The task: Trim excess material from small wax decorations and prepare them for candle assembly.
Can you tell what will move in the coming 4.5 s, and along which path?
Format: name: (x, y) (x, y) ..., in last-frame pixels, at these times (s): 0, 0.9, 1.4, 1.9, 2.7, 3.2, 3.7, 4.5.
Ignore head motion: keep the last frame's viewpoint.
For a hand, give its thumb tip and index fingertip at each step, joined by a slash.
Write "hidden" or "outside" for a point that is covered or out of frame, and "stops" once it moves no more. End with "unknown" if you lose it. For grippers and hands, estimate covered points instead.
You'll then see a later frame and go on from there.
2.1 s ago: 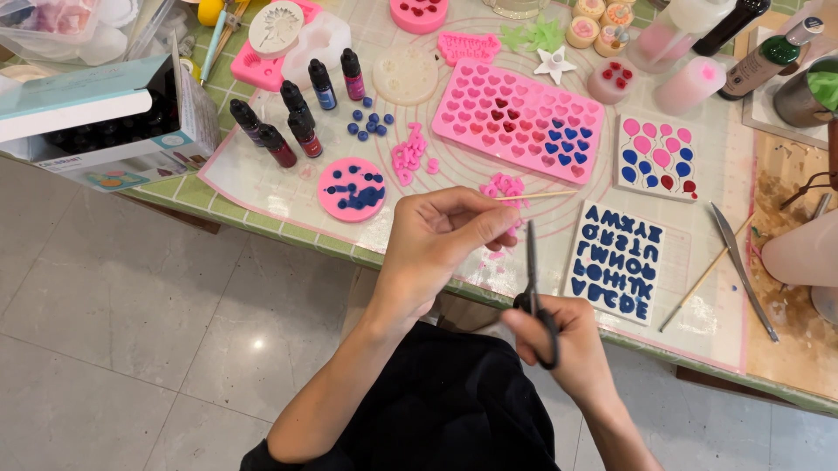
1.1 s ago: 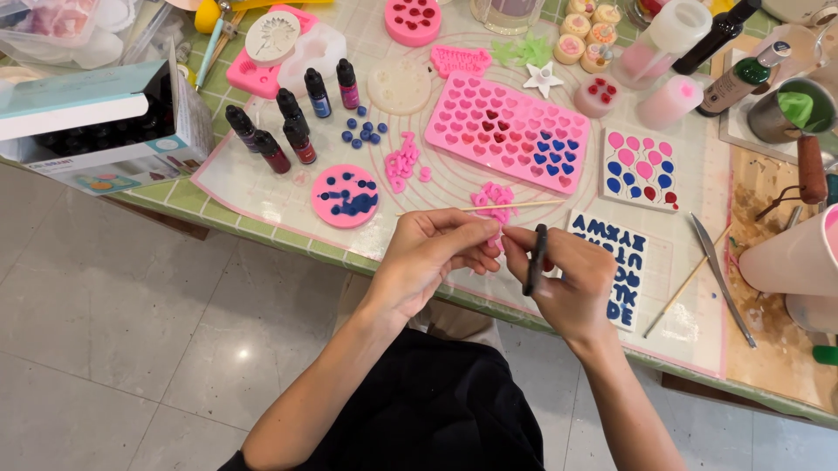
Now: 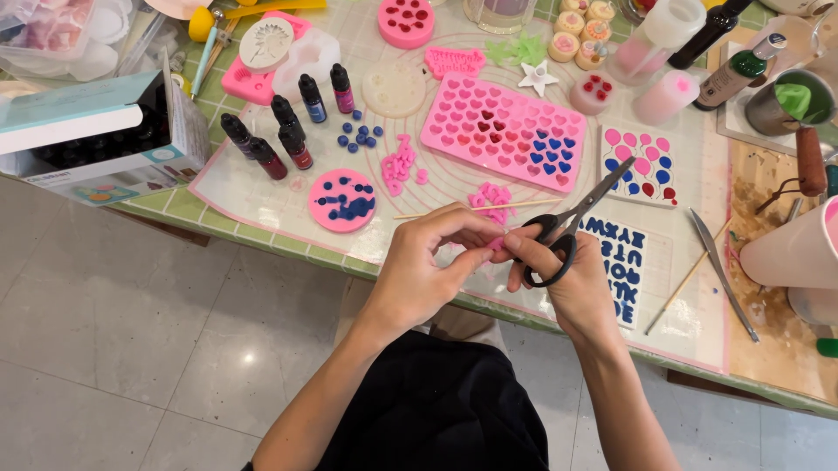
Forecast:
black-handled scissors: (574, 217) (577, 219) (569, 214) (572, 243) (561, 268) (548, 244) (524, 269) (516, 294)
small pink wax letter: (498, 243) (501, 241) (502, 242) (493, 241) (498, 245) (488, 259) (400, 153) hidden
left hand: (489, 249)/(496, 234) (491, 245)/(497, 234) (488, 246)/(489, 233) (482, 248)/(486, 232) (485, 248)/(491, 242) (476, 263)/(483, 241) (380, 147)/(395, 142) (504, 261)/(510, 251)
right hand: (513, 240)/(504, 247) (514, 233)/(501, 247) (510, 232)/(498, 253) (498, 250)/(494, 242) (502, 258)/(504, 243) (496, 270)/(490, 271) (556, 276)/(490, 330) (582, 309)/(504, 374)

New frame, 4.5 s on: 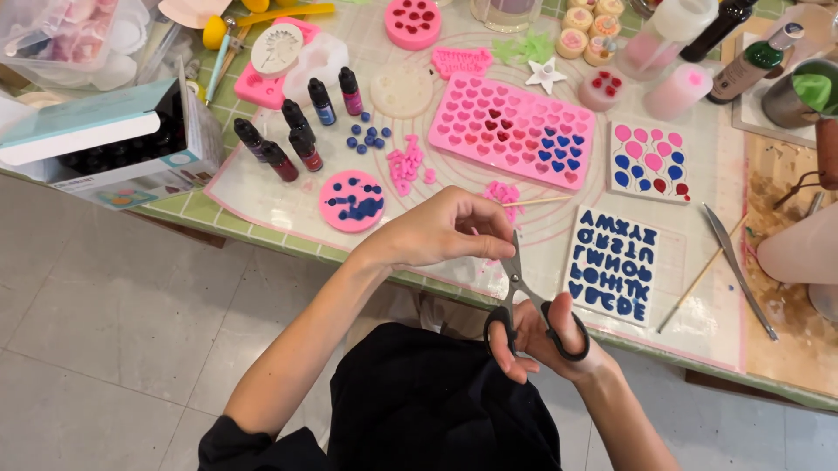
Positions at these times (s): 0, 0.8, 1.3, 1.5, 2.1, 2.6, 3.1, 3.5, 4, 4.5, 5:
black-handled scissors: (519, 285) (555, 288) (592, 271) (584, 256) (574, 229) (573, 232) (573, 238) (574, 255) (577, 236) (575, 232) (561, 218)
small pink wax ring-shaped letter: hidden (491, 205) (493, 221) (488, 210) (492, 227) (494, 231) (495, 235) (499, 236) (504, 239) (502, 236) (487, 218)
left hand: (506, 252)/(513, 242) (491, 231)/(486, 221) (485, 223)/(493, 212) (481, 218)/(489, 208) (484, 230)/(496, 217) (482, 233)/(492, 226) (484, 235)/(492, 232) (489, 237)/(495, 232) (493, 241)/(501, 238) (493, 236)/(499, 235) (480, 221)/(484, 215)
right hand: (583, 298)/(508, 365) (586, 310)/(525, 359) (524, 282)/(514, 279) (513, 256)/(506, 254) (503, 235)/(492, 241) (506, 236)/(495, 243) (501, 243)/(493, 247) (506, 244)/(499, 244) (512, 248)/(504, 253) (508, 242)/(501, 247) (503, 225)/(492, 228)

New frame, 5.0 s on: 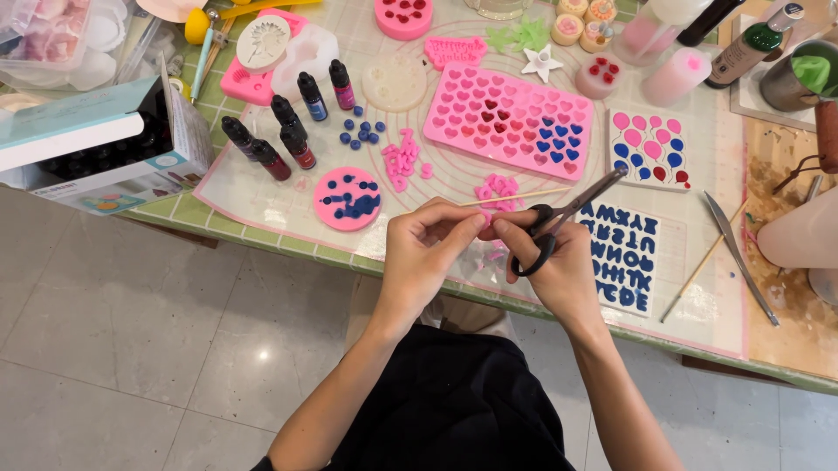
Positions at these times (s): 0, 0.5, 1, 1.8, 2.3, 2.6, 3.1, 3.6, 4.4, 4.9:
black-handled scissors: (563, 216) (547, 239) (505, 266) (495, 278) (525, 266) (607, 276) (636, 282) (610, 264) (589, 251) (618, 265)
small pink wax ring-shaped letter: (486, 218) (482, 219) (482, 204) (495, 217) (464, 206) (521, 251) (571, 251) (544, 244) (513, 241) (537, 249)
left hand: (478, 222)/(483, 216) (479, 219)/(480, 211) (477, 213)/(482, 213) (488, 220)/(491, 223) (455, 210)/(458, 210) (507, 251)/(510, 246) (557, 251)/(557, 245) (215, 43)/(214, 33) (199, 25)/(188, 24) (249, 42)/(232, 41)
right hand: (503, 225)/(491, 227) (507, 239)/(493, 231) (492, 286)/(474, 313) (469, 293)/(470, 316) (490, 287)/(476, 288) (534, 277)/(526, 258) (570, 264)/(561, 254) (552, 252)/(543, 241) (521, 247)/(511, 239) (551, 262)/(539, 253)

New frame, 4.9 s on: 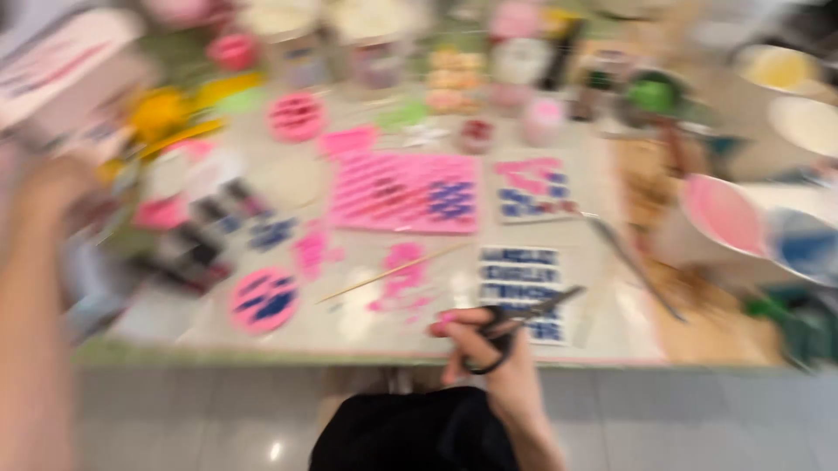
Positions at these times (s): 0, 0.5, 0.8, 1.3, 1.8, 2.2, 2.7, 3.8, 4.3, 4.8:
black-handled scissors: (521, 317) (617, 332) (627, 331) (640, 340) (661, 352) (674, 354) (723, 358) (700, 351) (655, 349) (678, 375)
small pink wax ring-shaped letter: (446, 317) (551, 298) (574, 288) (586, 295) (597, 301) (612, 302) (660, 299) (635, 303) (562, 325) (570, 339)
paper cup with pink wax: (710, 222) (710, 222) (710, 222) (682, 205) (684, 245) (703, 236) stops
thin metal needle tool: hidden hidden hidden hidden hidden hidden hidden (702, 79) (603, 201) hidden
left hand: (168, 169)/(151, 171) (378, 135)/(379, 115) (681, 249)/(732, 147) (692, 236)/(719, 130) (681, 286)/(722, 190) (701, 203)/(693, 186) (672, 166)/(684, 170) (719, 49)/(696, 64) (618, 215)/(608, 204) (614, 215)/(615, 194)
right hand: (460, 327)/(450, 320) (557, 311)/(545, 302) (581, 297)/(569, 287) (592, 306)/(578, 294) (605, 311)/(591, 299) (618, 311)/(606, 298) (669, 310)/(658, 297) (644, 313)/(629, 299) (576, 338)/(562, 322) (579, 358)/(567, 338)

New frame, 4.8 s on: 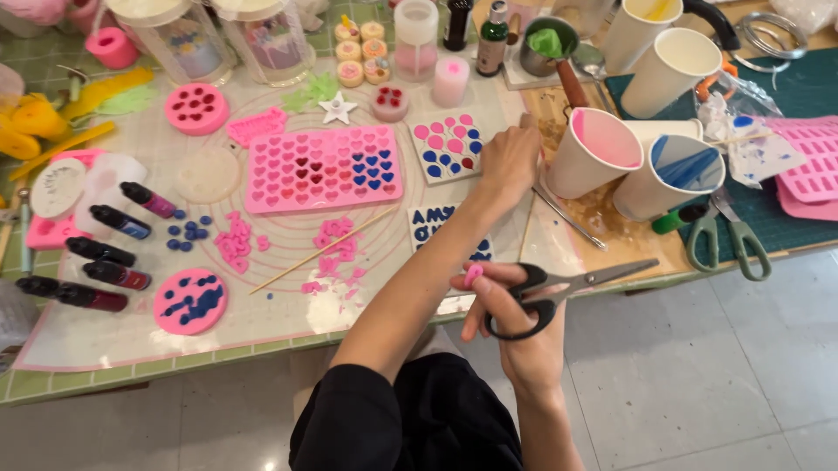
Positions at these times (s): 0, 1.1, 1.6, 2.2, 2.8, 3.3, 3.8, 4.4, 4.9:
black-handled scissors: (571, 285) (707, 301) (550, 267) (503, 277) (505, 276) (501, 274) (498, 274) stops
small pink wax ring-shaped letter: (474, 273) (606, 255) (465, 251) (419, 264) (420, 266) (419, 264) hidden hidden hidden
wooden skewer with blue-stained end: (528, 222) (546, 211) (337, 290) (315, 385) (394, 390) (429, 385) (448, 363) (460, 324) (463, 304)
left hand: (523, 156)/(522, 135) (560, 188)/(565, 176) (384, 275)/(368, 266) (380, 311)/(357, 308) (422, 303)/(395, 303) (418, 297)/(408, 294) (410, 297)/(419, 277) (421, 284)/(414, 275) (416, 282)/(418, 268)
right hand: (483, 288)/(473, 274) (612, 271)/(608, 248) (469, 263)/(465, 248) (420, 278)/(423, 262) (427, 276)/(427, 257) (427, 282)/(424, 260) (424, 279)/(421, 262) (422, 287)/(423, 275) (422, 287)/(422, 284)

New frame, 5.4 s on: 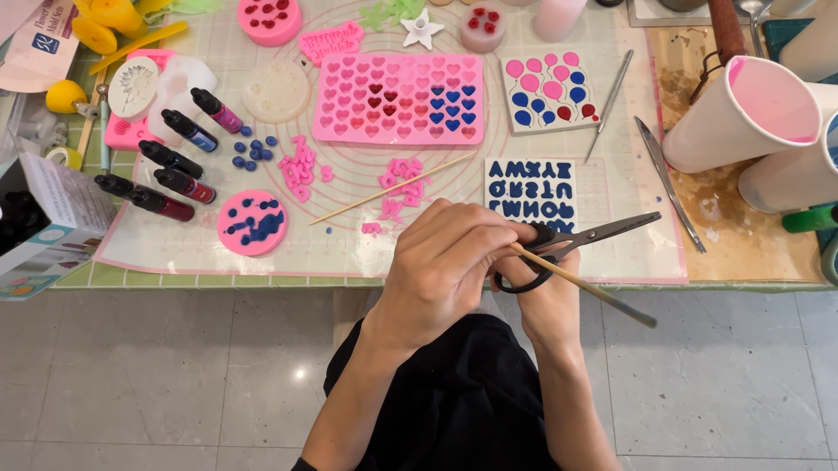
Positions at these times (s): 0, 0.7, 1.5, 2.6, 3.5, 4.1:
black-handled scissors: (576, 239) (578, 234) (580, 226) (639, 225) (708, 246) (679, 218)
small pink wax ring-shaped letter: hidden hidden (515, 254) (604, 249) (595, 217) (571, 217)
wooden skewer with blue-stained end: (579, 284) (623, 269) (633, 276) (486, 220) (611, 171) (682, 193)
left hand: (507, 247)/(509, 238) (491, 245)/(508, 224) (462, 238)/(457, 237) (369, 198)/(369, 198) (514, 149)/(515, 150) (564, 168)/(577, 152)
right hand: (496, 255)/(491, 241) (501, 251)/(495, 240) (528, 259)/(517, 246) (607, 256)/(598, 239) (600, 229)/(599, 205) (575, 222)/(574, 213)

